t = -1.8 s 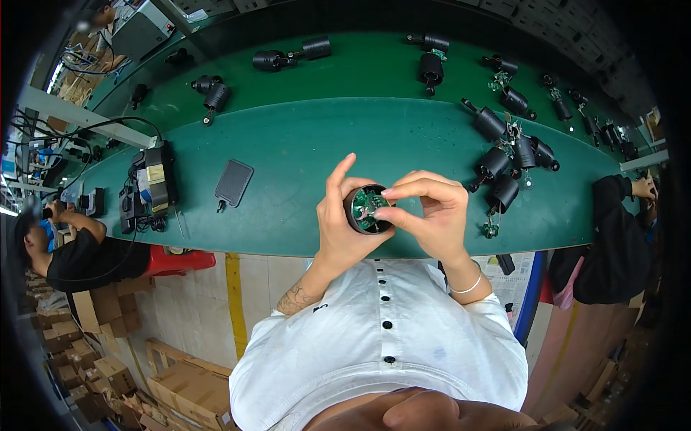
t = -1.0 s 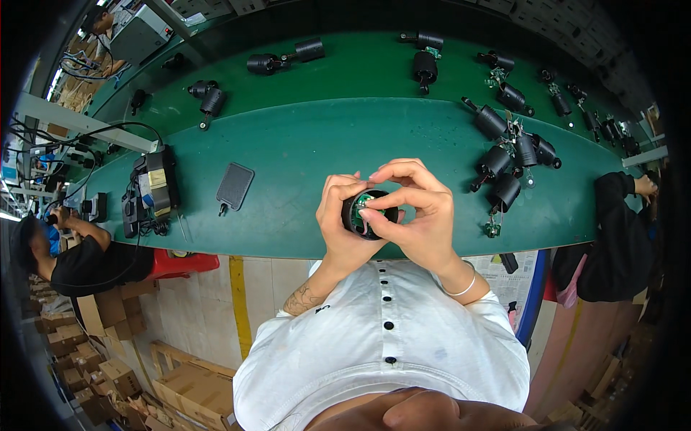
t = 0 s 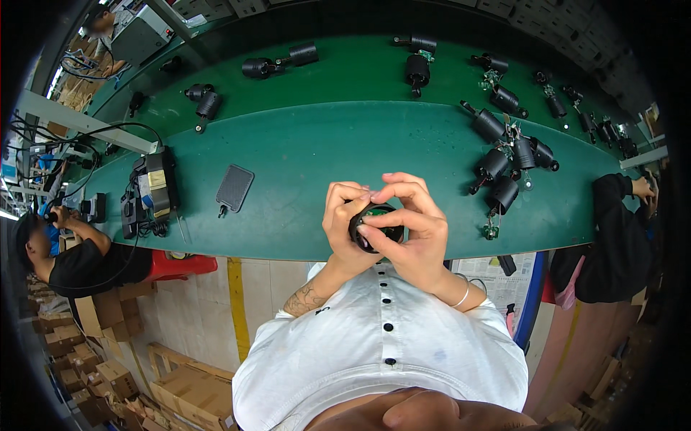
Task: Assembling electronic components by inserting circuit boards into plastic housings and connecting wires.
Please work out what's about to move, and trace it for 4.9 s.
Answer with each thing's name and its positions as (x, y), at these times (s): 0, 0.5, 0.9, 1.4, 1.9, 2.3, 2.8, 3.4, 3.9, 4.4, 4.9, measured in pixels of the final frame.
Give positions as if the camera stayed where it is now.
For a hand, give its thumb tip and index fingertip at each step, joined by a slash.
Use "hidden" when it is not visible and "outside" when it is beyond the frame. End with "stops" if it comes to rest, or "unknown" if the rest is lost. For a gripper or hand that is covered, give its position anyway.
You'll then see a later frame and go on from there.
black cylindrical housing with wired circuit board: (376, 227) (376, 224) (373, 219) (402, 177) (411, 172) (395, 149) (345, 102) (318, 85) stops
black cylindrical housing with wired circuit board: (417, 70) (417, 70) (417, 70) (417, 70) (417, 70) (417, 70) (417, 70) (379, 129) (386, 226) (406, 240) (418, 261)
left hand: (394, 216)/(374, 196) (392, 215)/(377, 198) (392, 225)/(386, 196) (393, 217)/(380, 187) (401, 233)/(399, 180) (385, 210)/(382, 164) (347, 200)/(339, 165) (362, 192)/(343, 152) (398, 245)/(388, 189) (401, 253)/(401, 207) (353, 271)/(410, 208)
right hand: (366, 232)/(369, 229) (368, 234)/(382, 195) (377, 215)/(389, 179) (398, 187)/(434, 161) (401, 182)/(440, 162) (388, 159)/(406, 138) (360, 84)/(373, 66) (399, 148)/(397, 97) (423, 187)/(426, 148) (415, 191)/(414, 183) (443, 197)/(451, 165)

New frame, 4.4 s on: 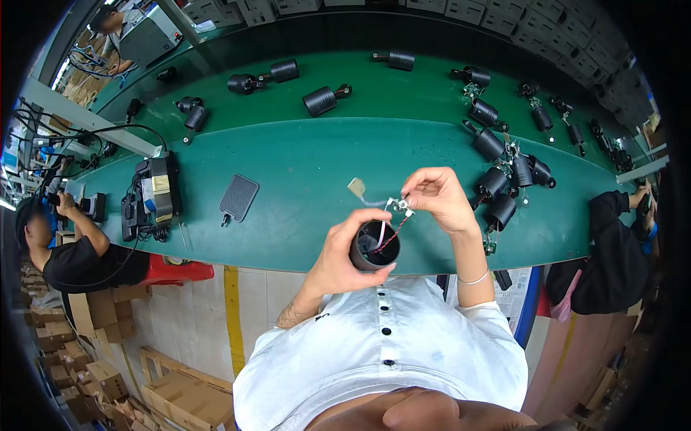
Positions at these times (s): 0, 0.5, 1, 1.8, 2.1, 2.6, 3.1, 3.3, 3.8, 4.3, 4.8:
black cylindrical housing with wired circuit board: (374, 246) (367, 260) (391, 260) (409, 238) (414, 243) (424, 252) (432, 253) (433, 255) (439, 243) (457, 245) (460, 245)
left hand: (388, 264)/(387, 219) (336, 279)/(395, 219) (394, 289)/(414, 235) (419, 253)/(416, 207) (422, 246)/(419, 209) (425, 248)/(427, 216) (426, 248)/(430, 221) (427, 255)/(431, 223) (426, 257)/(434, 219) (428, 256)/(429, 182) (433, 255)/(424, 166)
right hand: (404, 203)/(403, 196) (429, 209)/(437, 177) (409, 217)/(398, 201) (422, 238)/(420, 240) (426, 246)/(422, 248) (435, 249)/(431, 253) (425, 256)/(418, 261) (426, 253)/(421, 257) (428, 242)/(424, 246) (431, 237)/(436, 218) (427, 250)/(423, 219)

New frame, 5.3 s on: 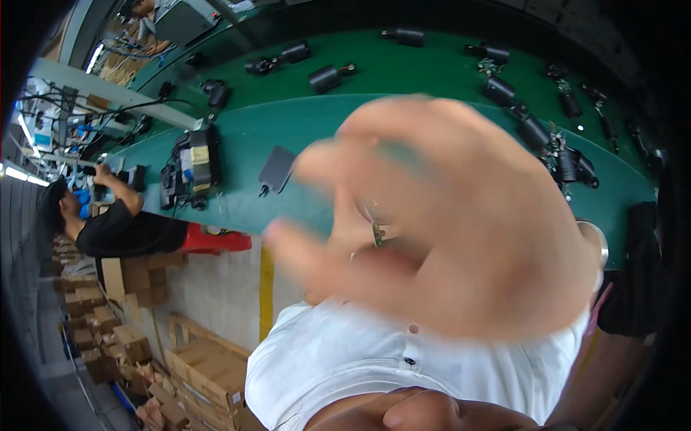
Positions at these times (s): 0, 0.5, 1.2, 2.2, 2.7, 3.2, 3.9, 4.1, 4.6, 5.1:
black cylindrical housing with wired circuit board: (376, 203) (356, 196) (383, 190) (383, 193) (383, 181) (398, 185) (398, 194) (401, 199) (405, 205) (409, 202)
left hand: (412, 217)/(370, 136) (397, 208)/(351, 138) (412, 209)/(369, 141) (407, 205)/(367, 140) (414, 201)/(371, 137) (428, 192)/(390, 143) (428, 195)/(409, 165) (433, 202)/(411, 171) (429, 198)/(404, 174) (429, 193)/(408, 174)
right hand: (380, 231)/(343, 203) (368, 299)/(333, 275) (298, 257)/(288, 213) (306, 354)/(274, 320) (398, 305)/(401, 271) (415, 233)/(415, 215) (412, 213)/(419, 208) (405, 210)/(410, 202) (396, 213)/(397, 206) (399, 214)/(418, 165)

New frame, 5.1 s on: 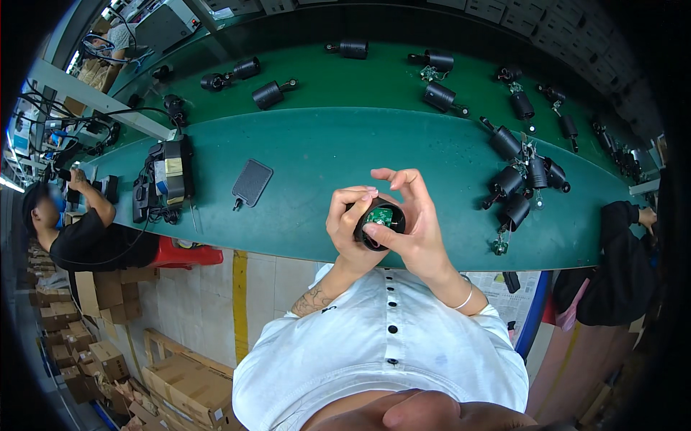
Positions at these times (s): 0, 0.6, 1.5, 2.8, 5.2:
black cylindrical housing with wired circuit board: (379, 224) (384, 223) (380, 223) (302, 70) (302, 70)
black cylindrical housing with wired circuit board: (438, 96) (438, 96) (438, 96) (426, 155) (419, 167)
left hand: (396, 212)/(376, 196) (402, 218)/(381, 192) (374, 225)/(373, 200) (363, 167)/(367, 168) (362, 218)/(366, 216)
right hand: (368, 235)/(385, 187) (381, 235)/(388, 183) (373, 238)/(372, 196) (445, 190)/(444, 175) (440, 204)/(442, 189)

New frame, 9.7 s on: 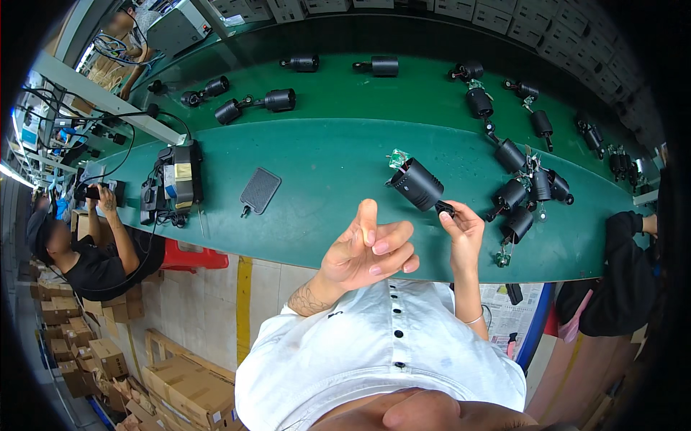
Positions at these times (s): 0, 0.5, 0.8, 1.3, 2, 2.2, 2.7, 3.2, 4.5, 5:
black cylindrical housing with wired circuit board: hidden (416, 184) (416, 184) (417, 185) (385, 234) (377, 233) (367, 231) (375, 232) (372, 230) (365, 230)
left hand: (353, 241)/(358, 236) (356, 240)/(359, 236) (358, 237)/(360, 234) (357, 235)/(360, 235) (405, 249)/(391, 206) (399, 251)/(384, 209) (390, 244)/(373, 211) (395, 243)/(376, 213) (395, 241)/(375, 212) (387, 240)/(369, 210)

